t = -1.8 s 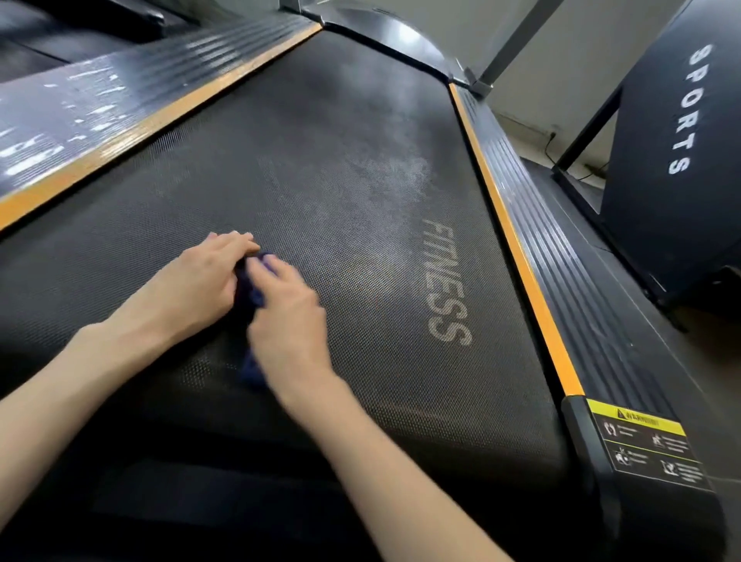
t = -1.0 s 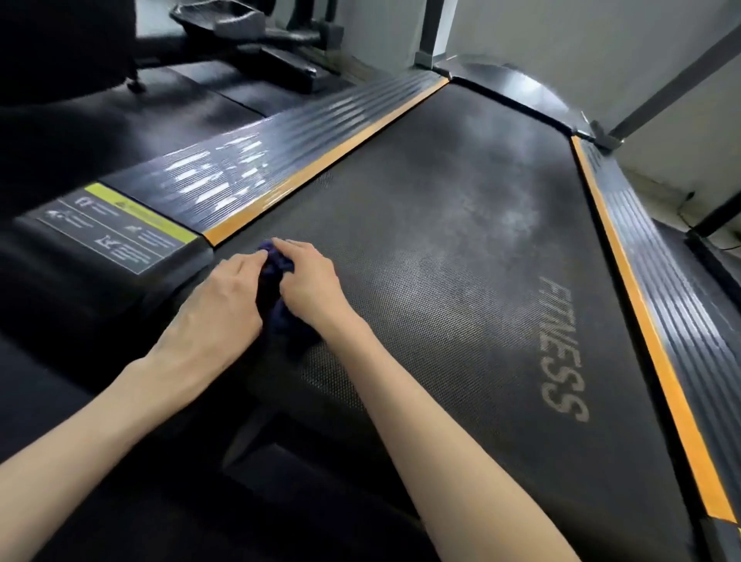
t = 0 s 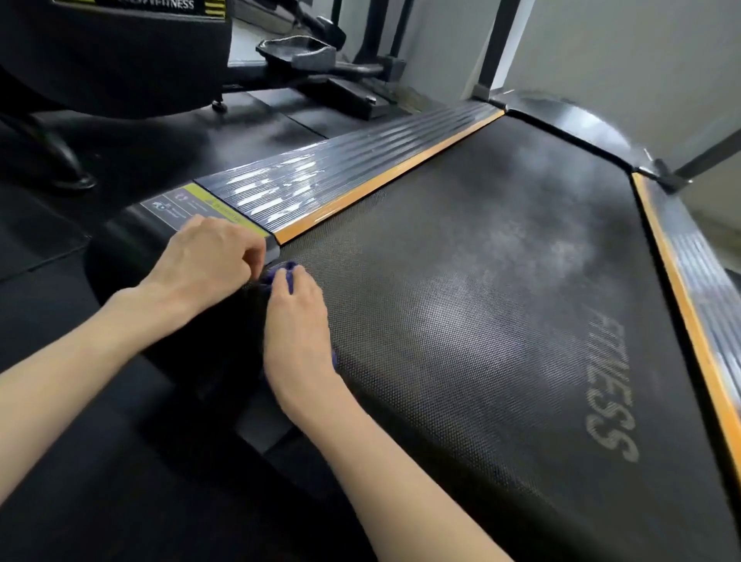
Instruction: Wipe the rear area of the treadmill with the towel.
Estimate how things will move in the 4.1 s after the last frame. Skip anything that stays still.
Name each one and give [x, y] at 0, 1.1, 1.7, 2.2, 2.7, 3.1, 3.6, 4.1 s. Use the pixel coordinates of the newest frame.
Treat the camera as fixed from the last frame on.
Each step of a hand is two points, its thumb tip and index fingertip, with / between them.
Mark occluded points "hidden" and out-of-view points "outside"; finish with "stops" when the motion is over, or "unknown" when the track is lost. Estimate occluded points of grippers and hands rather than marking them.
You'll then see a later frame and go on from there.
dark blue towel: [284, 282] [502, 392] [562, 430] [477, 369] [534, 419] [664, 428] [672, 429] [599, 448]
left hand: [231, 260]/[258, 273] [330, 293]/[369, 293] [402, 310]/[428, 312] [465, 334]/[479, 331] [482, 344]/[486, 351] [485, 355]/[484, 355] stops
right hand: [281, 301]/[287, 266] [518, 399]/[520, 351] [573, 430]/[567, 393] [496, 378]/[493, 334] [551, 426]/[544, 384] [684, 436]/[674, 402] [697, 437]/[684, 405] [610, 452]/[587, 414]

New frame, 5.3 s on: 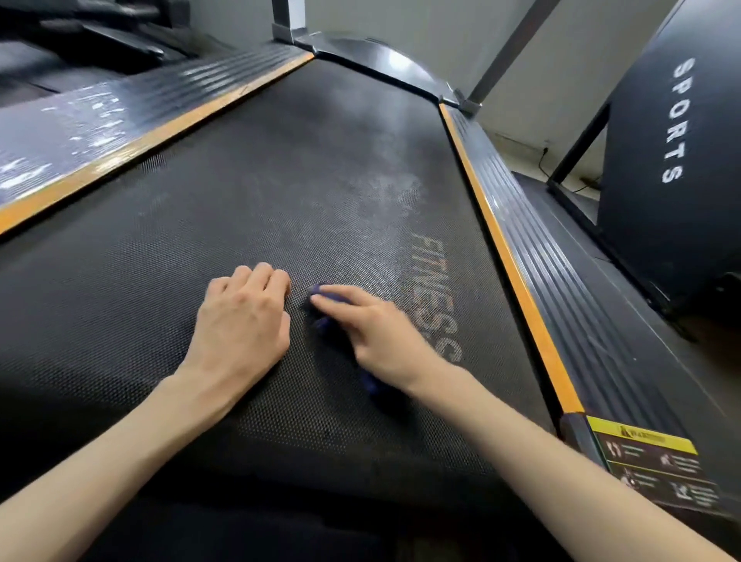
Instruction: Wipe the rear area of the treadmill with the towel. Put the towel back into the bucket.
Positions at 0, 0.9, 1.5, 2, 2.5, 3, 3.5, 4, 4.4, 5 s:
dark blue towel: [339, 334] [268, 372] [225, 346] [407, 342] [310, 338] [322, 330] [516, 389] [386, 370] [378, 370] [277, 283]
left hand: [278, 309]/[277, 304] [173, 314]/[195, 301] [89, 316]/[123, 301] [117, 331]/[161, 305] [129, 311]/[153, 303] [258, 304]/[285, 294] [318, 332]/[344, 327] [318, 320]/[340, 319] [306, 320]/[332, 308] [272, 233]/[282, 239]
right hand: [348, 323]/[315, 298] [283, 364]/[239, 342] [242, 342]/[216, 295] [416, 345]/[412, 305] [320, 345]/[319, 290] [337, 341]/[327, 286] [534, 392]/[503, 355] [411, 385]/[378, 338] [398, 366]/[373, 320] [238, 250]/[269, 195]

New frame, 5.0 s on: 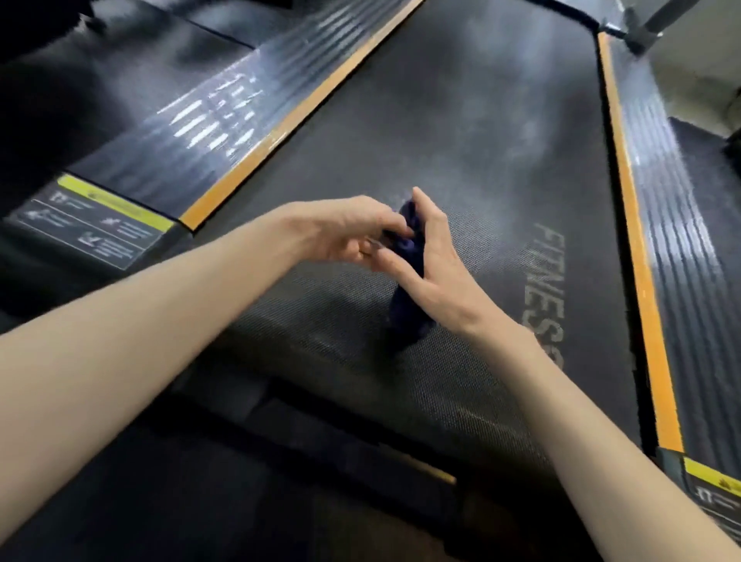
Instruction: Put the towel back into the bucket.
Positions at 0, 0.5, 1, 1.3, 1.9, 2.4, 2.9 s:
dark blue towel: [408, 278] [316, 202] outside outside hidden outside outside
left hand: [409, 232]/[416, 239] [268, 170]/[300, 128] outside unknown
right hand: [383, 250]/[411, 197] [347, 203]/[364, 237] outside/[21, 129] unknown

